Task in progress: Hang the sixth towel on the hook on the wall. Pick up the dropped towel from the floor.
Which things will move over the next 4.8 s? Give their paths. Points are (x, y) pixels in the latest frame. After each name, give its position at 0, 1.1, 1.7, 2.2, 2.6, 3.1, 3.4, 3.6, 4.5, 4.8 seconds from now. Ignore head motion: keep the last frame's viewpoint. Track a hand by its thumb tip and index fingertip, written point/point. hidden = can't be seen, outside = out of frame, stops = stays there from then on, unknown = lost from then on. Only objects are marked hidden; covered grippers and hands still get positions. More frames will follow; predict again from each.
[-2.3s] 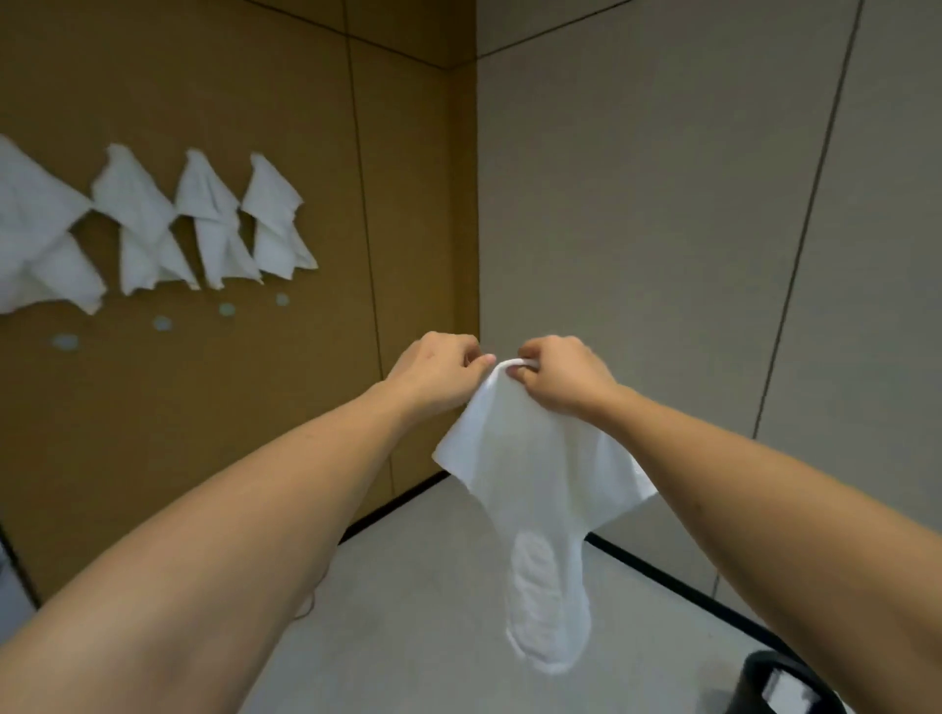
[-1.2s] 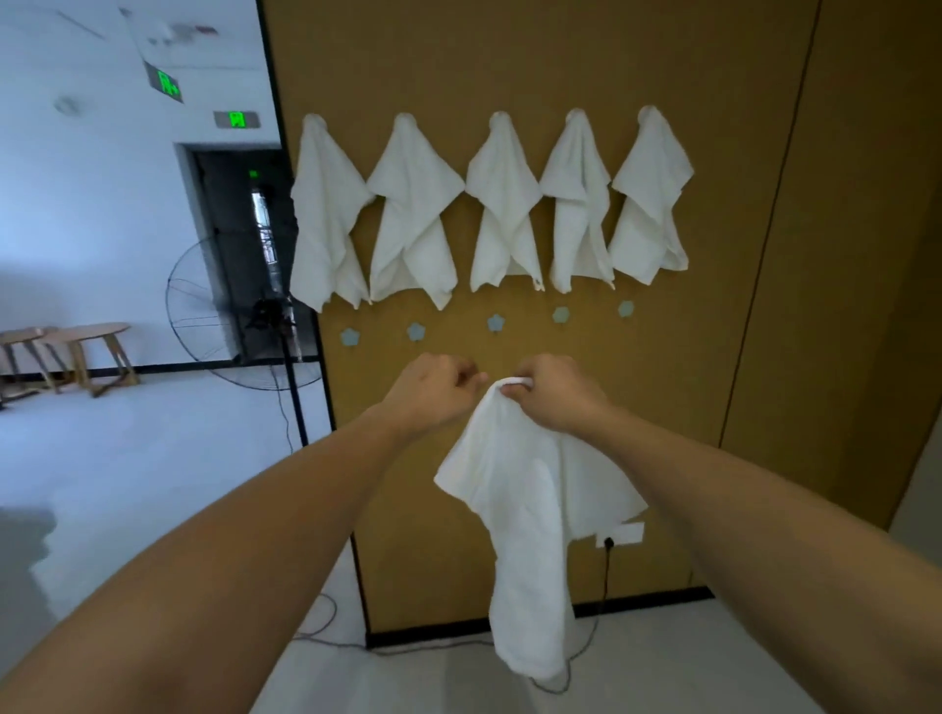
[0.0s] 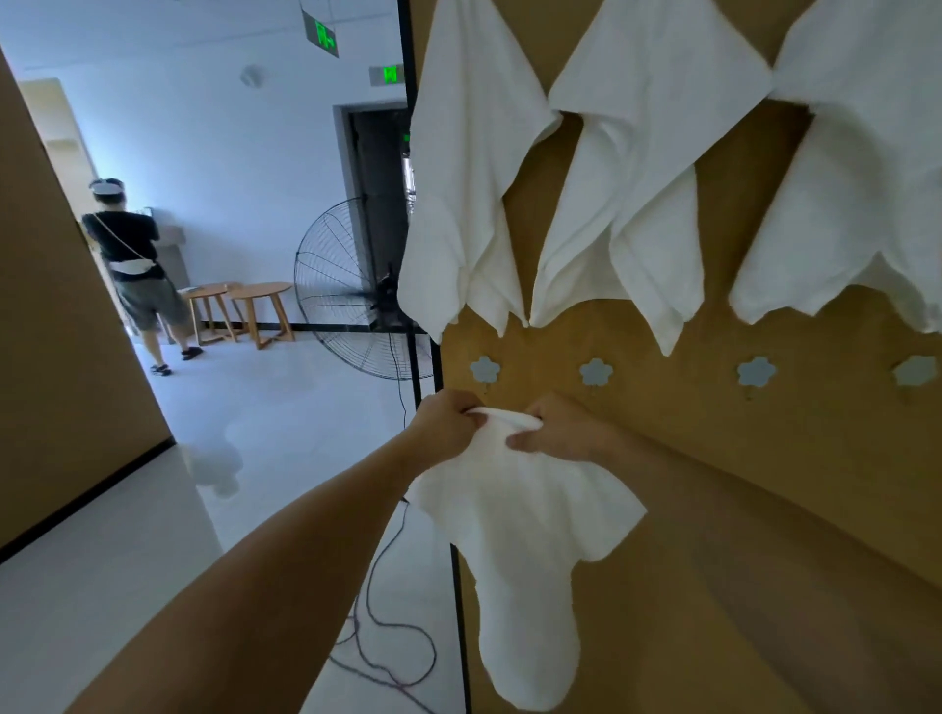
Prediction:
white towel: (523, 533) (505, 510) (497, 523) (496, 527) (497, 536) outside outside outside outside outside
left hand: (473, 412)/(483, 423) (464, 398)/(460, 418) (469, 416)/(474, 393) (469, 406)/(476, 404) (466, 394)/(461, 394) (444, 543)/(440, 538) (406, 637)/(403, 630) outside outside outside
right hand: (507, 441)/(526, 446) (494, 391)/(506, 411) (492, 408)/(492, 396) (489, 409)/(486, 420) (494, 407)/(493, 412) (475, 580)/(478, 570) (449, 677)/(454, 671) outside outside outside

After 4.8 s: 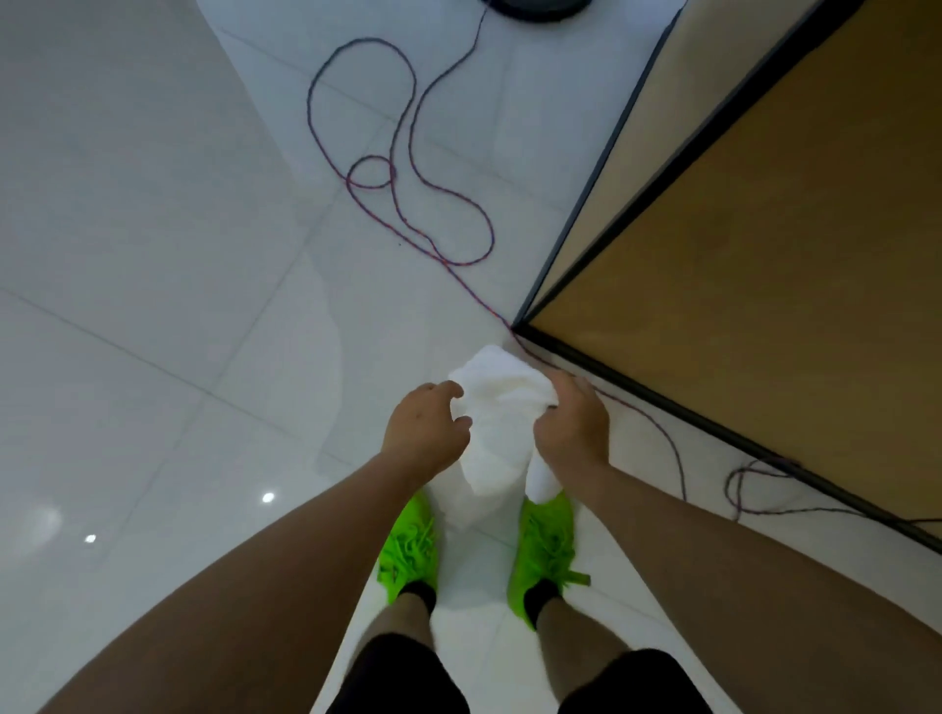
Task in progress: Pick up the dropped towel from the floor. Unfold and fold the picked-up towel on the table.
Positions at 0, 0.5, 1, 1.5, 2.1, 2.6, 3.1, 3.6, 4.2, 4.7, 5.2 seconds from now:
white towel: (500, 417) (647, 427) hidden hidden hidden hidden hidden hidden hidden hidden hidden
left hand: (465, 416)/(458, 390) (540, 140)/(422, 251) unknown

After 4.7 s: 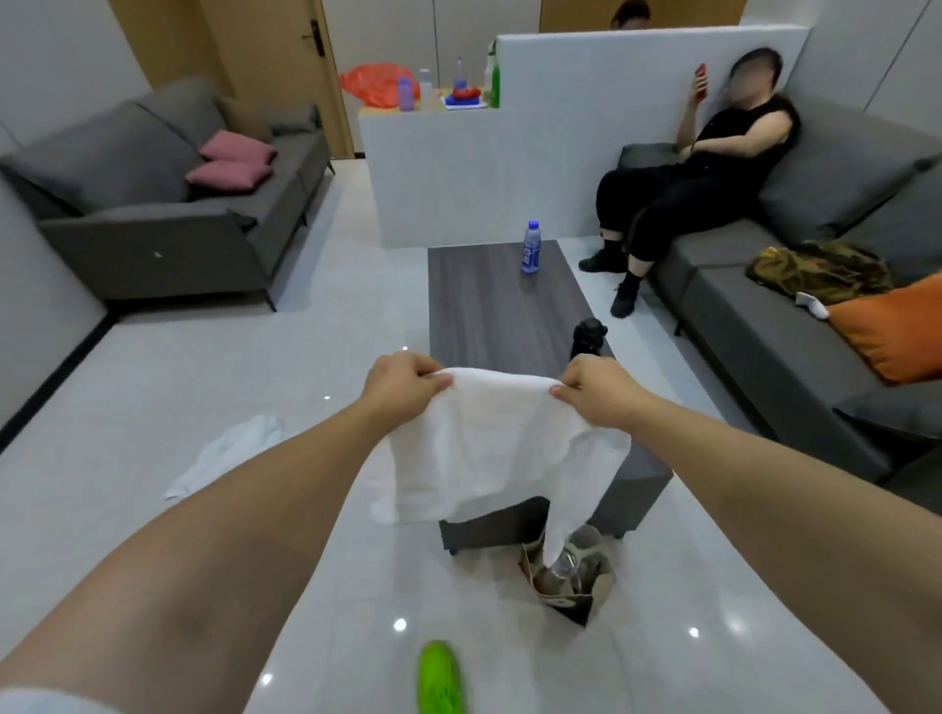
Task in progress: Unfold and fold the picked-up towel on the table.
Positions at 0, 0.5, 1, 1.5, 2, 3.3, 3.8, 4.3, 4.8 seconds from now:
white towel: (497, 449) (421, 328) (450, 296) (446, 231) (483, 154) (492, 420) (498, 435) stops
left hand: (447, 374)/(449, 383) (418, 245)/(423, 257) (424, 243)/(435, 241) (405, 165)/(410, 168) (405, 98)/(410, 104) (439, 364)/(442, 369) (462, 360)/(458, 365) (457, 366)/(456, 372) (458, 358)/(455, 366)
right hand: (553, 387)/(586, 405) (440, 328)/(436, 323) (439, 239)/(455, 247) (518, 172)/(509, 170) (555, 113)/(545, 110) (553, 380)/(547, 383) (558, 378)/(559, 383) stops

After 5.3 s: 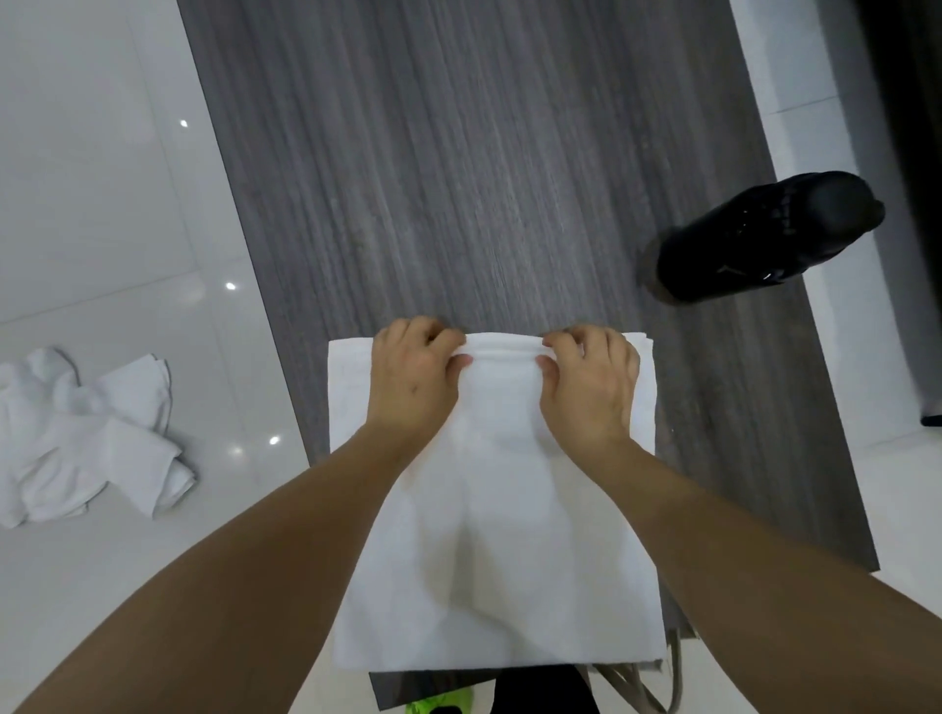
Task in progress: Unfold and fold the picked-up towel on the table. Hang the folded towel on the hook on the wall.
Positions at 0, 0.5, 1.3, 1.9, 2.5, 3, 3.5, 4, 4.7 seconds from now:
white towel: (496, 504) (496, 499) (498, 478) (498, 478) (447, 648) outside hidden hidden hidden
left hand: (456, 354)/(452, 342) (455, 332)/(450, 328) (461, 505)/(445, 445) (453, 698)/(447, 656) outside unknown
right hand: (552, 359)/(554, 344) (551, 340)/(569, 329) (485, 504)/(506, 442) (531, 672)/(508, 644) outside unknown

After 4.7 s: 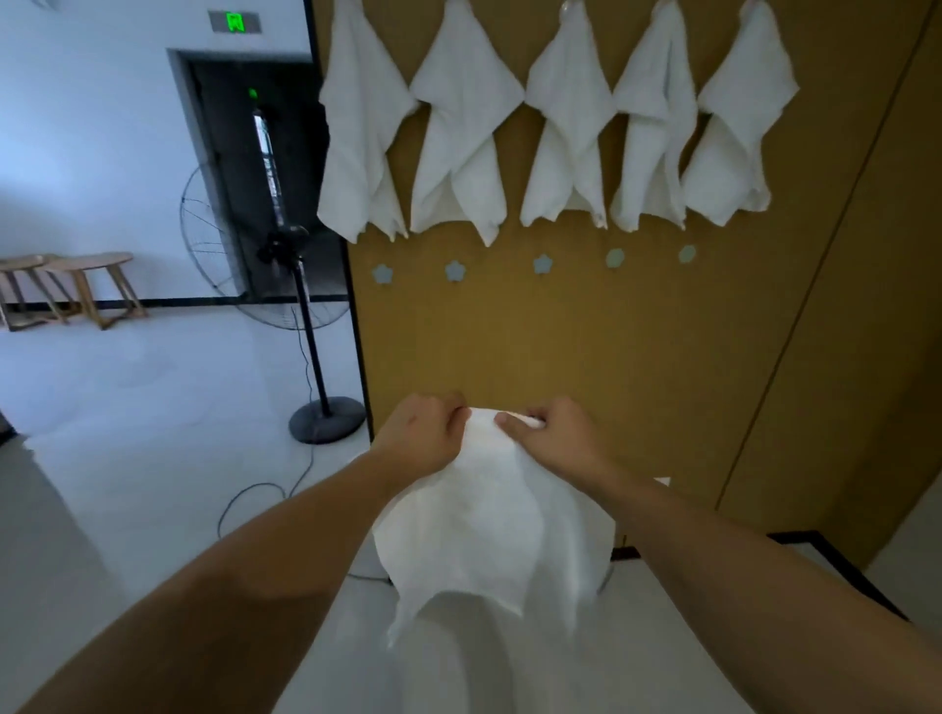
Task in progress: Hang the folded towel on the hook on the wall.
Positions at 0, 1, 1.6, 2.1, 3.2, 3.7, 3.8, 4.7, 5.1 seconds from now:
white towel: (495, 515) (379, 315) (381, 333) (380, 340) (383, 348) (382, 347) (381, 347) (372, 348) (372, 348)
left hand: (461, 406)/(460, 416) (367, 282)/(374, 280) (373, 293)/(380, 292) (376, 295)/(384, 299) (377, 298)/(379, 301) (376, 301)/(374, 299) (374, 301)/(372, 298) (382, 308)/(385, 300) (493, 347)/(500, 334)
right hand: (502, 415)/(532, 440) (391, 283)/(399, 293) (387, 288)/(398, 303) (385, 299)/(388, 291) (392, 296)/(394, 306) (385, 300)/(395, 301) (384, 300)/(396, 300) (401, 321)/(418, 312) (505, 371)/(530, 357)

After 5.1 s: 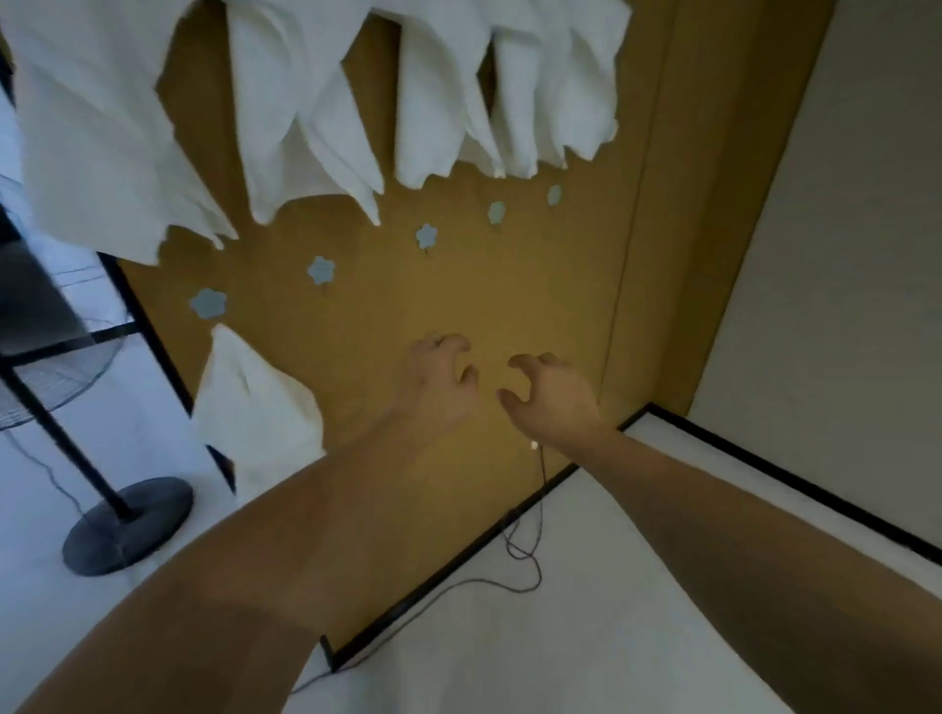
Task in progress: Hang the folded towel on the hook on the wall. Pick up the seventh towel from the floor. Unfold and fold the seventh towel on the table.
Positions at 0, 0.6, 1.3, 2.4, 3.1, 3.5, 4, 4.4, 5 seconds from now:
left hand: (473, 361)/(468, 341) outside unknown
right hand: (498, 387)/(510, 358) outside unknown

